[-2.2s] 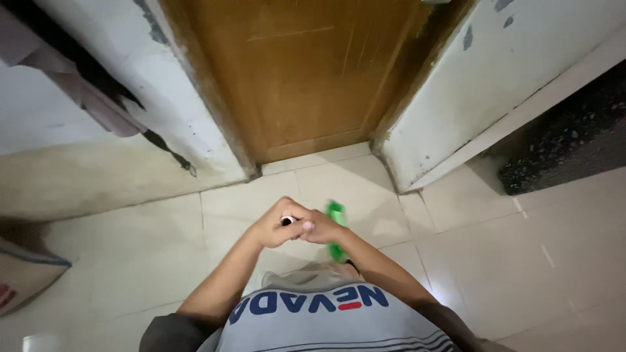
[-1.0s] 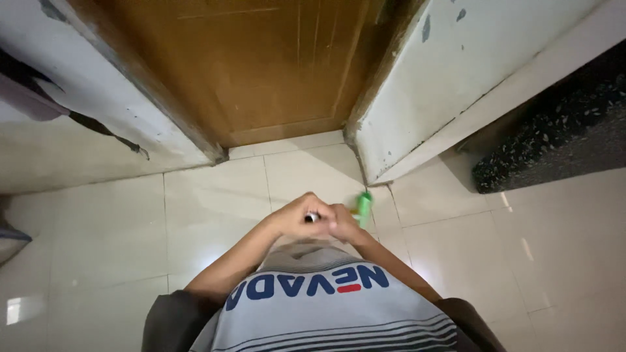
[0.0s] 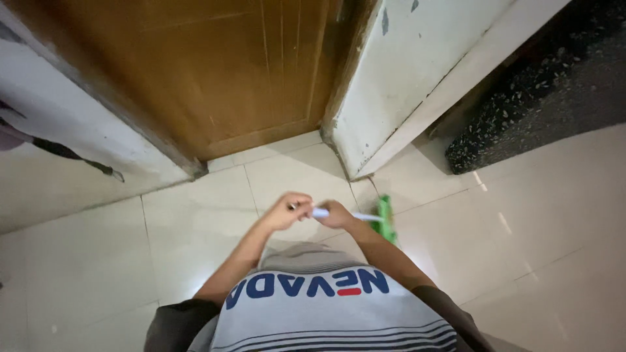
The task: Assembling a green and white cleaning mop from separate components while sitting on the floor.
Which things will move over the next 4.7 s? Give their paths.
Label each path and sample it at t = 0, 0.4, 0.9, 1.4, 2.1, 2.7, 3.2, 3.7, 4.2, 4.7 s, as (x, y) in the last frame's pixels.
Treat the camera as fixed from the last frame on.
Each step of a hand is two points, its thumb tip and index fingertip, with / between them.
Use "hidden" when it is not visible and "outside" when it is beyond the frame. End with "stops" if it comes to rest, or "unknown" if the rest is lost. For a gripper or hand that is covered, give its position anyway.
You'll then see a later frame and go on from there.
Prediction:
green and white mop: (377, 218) (330, 247) (247, 268) (305, 273) (273, 307) outside (379, 347) outside (375, 343) outside
left hand: (313, 207)/(309, 215) (226, 252)/(217, 265) (194, 335)/(175, 335) (213, 297)/(212, 314) outside outside outside outside outside outside
right hand: (314, 217)/(318, 214) (263, 247)/(260, 239) (210, 299)/(212, 290) (245, 274)/(244, 263) (236, 325)/(225, 303) outside (318, 344)/(313, 333) outside (314, 336)/(312, 326) outside

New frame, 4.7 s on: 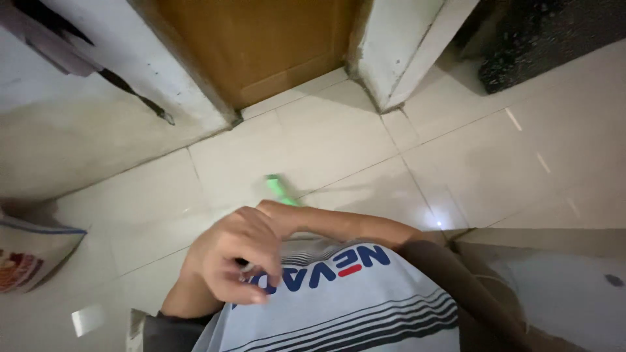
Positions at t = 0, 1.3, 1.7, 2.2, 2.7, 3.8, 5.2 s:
green and white mop: (281, 194) (207, 188) (337, 156) (254, 138) (410, 151) (340, 116) (167, 110)
left hand: (259, 295)/(266, 283) (186, 228)/(193, 228) (267, 155)/(274, 175) (290, 170)/(282, 173) (310, 133)/(315, 159) (206, 77)/(242, 113) (150, 84)/(154, 88)
right hand: (257, 243)/(253, 233) (195, 230)/(196, 228) (287, 180)/(284, 178) (252, 190)/(256, 190) (327, 167)/(328, 167) (267, 137)/(269, 136) (195, 141)/(199, 140)

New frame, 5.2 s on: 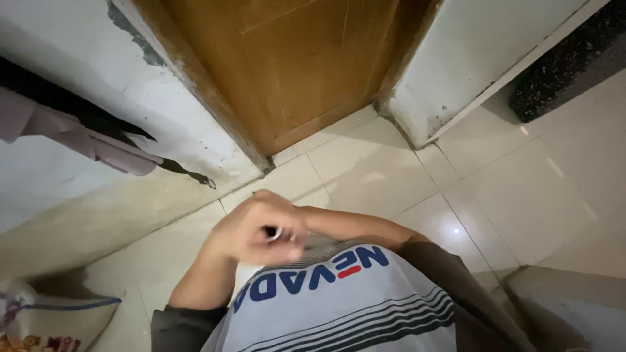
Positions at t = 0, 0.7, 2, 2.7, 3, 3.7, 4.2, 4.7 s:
green and white mop: (272, 233) (432, 197) (429, 168) (456, 183) (445, 183) (452, 241) (552, 226) (530, 220)
left hand: (301, 254)/(294, 247) (325, 170)/(336, 191) (430, 189)/(430, 195) (417, 184)/(423, 197) (439, 281)/(417, 277) (424, 301)/(418, 306) outside/(616, 331) (610, 276)/(592, 283)
right hand: (283, 244)/(281, 236) (341, 199)/(341, 198) (354, 217)/(349, 213) (396, 191)/(392, 190) (376, 233)/(374, 222) (397, 284)/(389, 276) (458, 274)/(446, 261) (481, 265)/(467, 251)

